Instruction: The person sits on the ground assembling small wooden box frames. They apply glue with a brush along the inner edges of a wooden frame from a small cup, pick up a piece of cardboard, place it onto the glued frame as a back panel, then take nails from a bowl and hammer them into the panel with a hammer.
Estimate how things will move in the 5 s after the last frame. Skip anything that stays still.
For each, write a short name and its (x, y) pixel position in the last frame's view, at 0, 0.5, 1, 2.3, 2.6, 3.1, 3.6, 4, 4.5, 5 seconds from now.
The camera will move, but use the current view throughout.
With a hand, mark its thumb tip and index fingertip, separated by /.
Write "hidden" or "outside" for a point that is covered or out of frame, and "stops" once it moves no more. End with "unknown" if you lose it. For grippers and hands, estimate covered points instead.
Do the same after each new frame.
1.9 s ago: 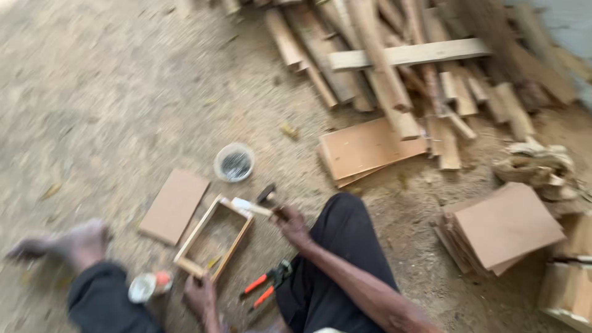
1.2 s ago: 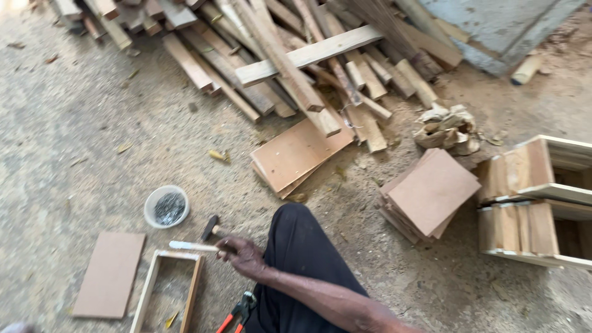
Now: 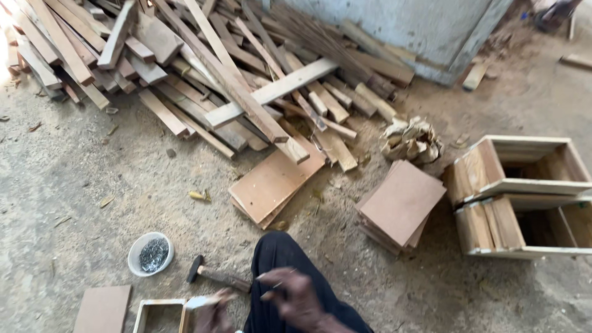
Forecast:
wooden glue stick with white tip: (209, 300) (251, 274) (252, 262) (249, 299) (246, 309) outside outside outside outside outside
pale wooden plank: (339, 150) (339, 150) (341, 129) (356, 151) (390, 173) (338, 94) (283, 95) stops
short reddish wooden strip: (326, 146) (326, 146) (326, 146) (326, 146) (326, 146) (326, 146) (335, 161) (327, 166) (327, 178) (327, 178)
long thin wooden slat: (328, 124) (328, 124) (328, 124) (328, 124) (328, 124) (328, 124) (328, 124) (328, 124) (328, 154) (332, 183)
left hand: (219, 289)/(215, 284) (259, 277)/(259, 268) (261, 262)/(260, 257) (258, 296)/(256, 289) (256, 308)/(256, 301) outside/(247, 328) outside outside outside outside
right hand: (268, 294)/(264, 281) (327, 165)/(351, 146) (345, 143)/(362, 129) (359, 170)/(375, 172) (423, 191)/(421, 198) (368, 131)/(367, 128) (340, 172)/(349, 167) (330, 191)/(333, 192) (341, 184)/(356, 167) (354, 223)/(363, 197)

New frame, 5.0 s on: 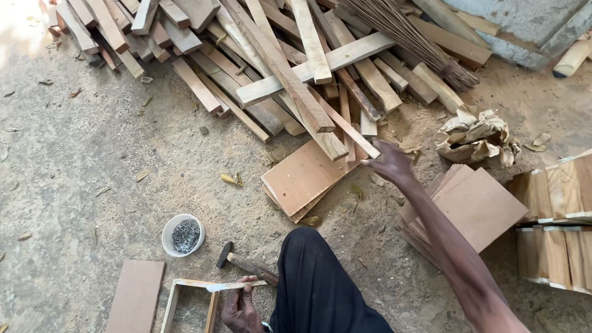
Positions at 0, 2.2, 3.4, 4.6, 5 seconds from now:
wooden glue stick with white tip: (237, 285) (346, 225) (296, 248) (262, 297) outside
long thin wooden slat: (350, 130) (368, 142) (368, 142) (368, 142) hidden
left hand: (248, 284)/(248, 278) (357, 225)/(357, 220) (306, 249)/(305, 243) (268, 300)/(263, 293) outside
right hand: (364, 162)/(376, 138) (498, 289)/(504, 289) (401, 126)/(406, 120) (414, 201)/(408, 197) (250, 323)/(246, 311)

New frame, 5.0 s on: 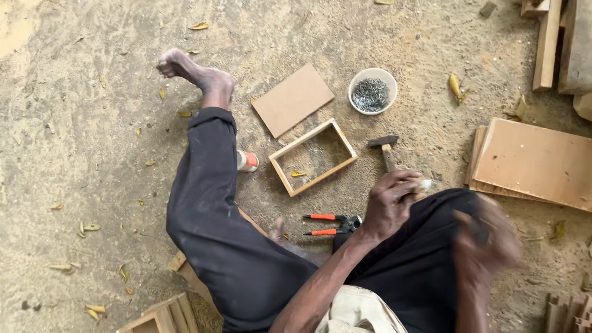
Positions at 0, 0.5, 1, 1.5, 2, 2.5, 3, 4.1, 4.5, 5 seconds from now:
wooden glue stick with white tip: (421, 186) (391, 178) (429, 167) (375, 178) (318, 196) (288, 199) (289, 193) (324, 182) (334, 193) (319, 192)
small glue jar with orange label: (246, 162) (246, 162) (246, 162) (236, 158) (276, 171) (280, 177) (284, 178) (283, 172) (260, 169) (252, 165)
left hand: (419, 192)/(422, 183) (385, 184)/(382, 173) (257, 164)/(215, 171) (246, 152)/(224, 147) (283, 180)/(257, 164) (289, 185)/(262, 173) (291, 185)/(271, 175) (293, 177)/(265, 156) (272, 171)/(241, 154) (261, 167)/(228, 149)
right hand: (466, 215)/(480, 207) (382, 183)/(378, 178) (410, 196)/(415, 189) (387, 206)/(390, 197) (355, 216)/(352, 210) (307, 218)/(294, 206) (297, 209)/(291, 196) (355, 196)/(349, 190) (359, 203)/(358, 201) (341, 203)/(342, 199)

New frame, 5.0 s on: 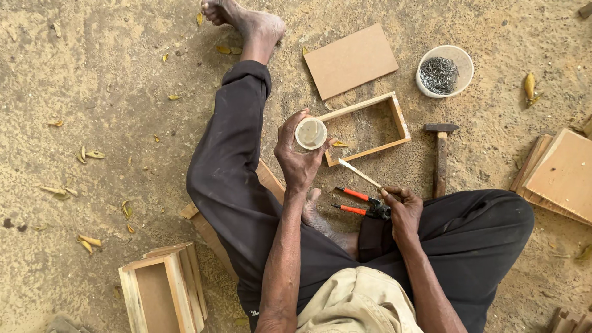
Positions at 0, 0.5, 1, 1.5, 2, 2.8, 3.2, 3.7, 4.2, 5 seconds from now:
wooden glue stick with white tip: (363, 176) (376, 170) (388, 165) (400, 162) (401, 160) (399, 158) (386, 164) (356, 172) (334, 172) (341, 175)
small glue jar with orange label: (310, 134) (306, 131) (303, 127) (298, 124) (296, 125) (295, 128) (293, 128) stops
left hand: (335, 140)/(307, 113) (331, 135)/(304, 108) (326, 131)/(299, 105) (324, 130)/(294, 103) (321, 129)/(291, 103) (318, 132)/(290, 107) (318, 133)/(288, 107) stops
right hand: (384, 192)/(386, 188) (396, 189)/(399, 186) (406, 187)/(410, 185) (412, 184)/(415, 178) (412, 180)/(415, 176) (408, 183)/(408, 184) (396, 184)/(395, 185) (370, 190)/(370, 187) (353, 190)/(352, 190) (358, 193)/(355, 189)

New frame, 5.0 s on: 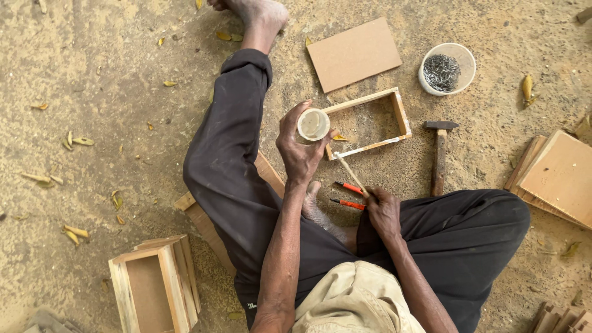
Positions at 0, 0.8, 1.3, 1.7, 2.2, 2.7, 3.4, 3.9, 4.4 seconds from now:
wooden glue stick with white tip: (352, 174) (350, 148) (336, 134) (335, 132) (332, 131) (331, 127) (334, 143) (395, 156) (380, 162)
small glue jar with orange label: (313, 126) (297, 126) (287, 122) (288, 122) (286, 120) (284, 119) stops
left hand: (337, 131)/(309, 104) (323, 130)/(291, 104) (312, 124)/(280, 101) (313, 125)/(282, 101) (311, 123)/(280, 100) stops
right hand: (368, 192)/(366, 188) (372, 168)/(368, 170) (354, 149)/(356, 158) (353, 147)/(355, 157) (349, 145)/(352, 156) (346, 140)/(348, 151) (355, 160)/(356, 167) (404, 183)/(402, 182) (392, 185)/(390, 187)

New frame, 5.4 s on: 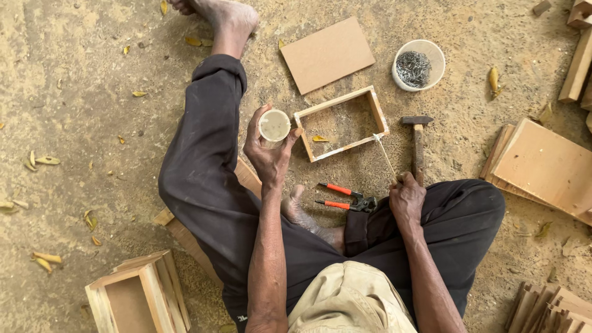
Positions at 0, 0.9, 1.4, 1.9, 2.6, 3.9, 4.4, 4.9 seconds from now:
wooden glue stick with white tip: (386, 156) (359, 166) (334, 173) (328, 152) (325, 151) (325, 152) (319, 137) (327, 152)
right hand: (397, 178)/(397, 181) (373, 186)/(372, 187) (351, 192)/(351, 189) (351, 169)/(351, 176) (346, 168)/(348, 173) (350, 170)/(349, 174) (341, 151)/(341, 158) (350, 170)/(350, 174)

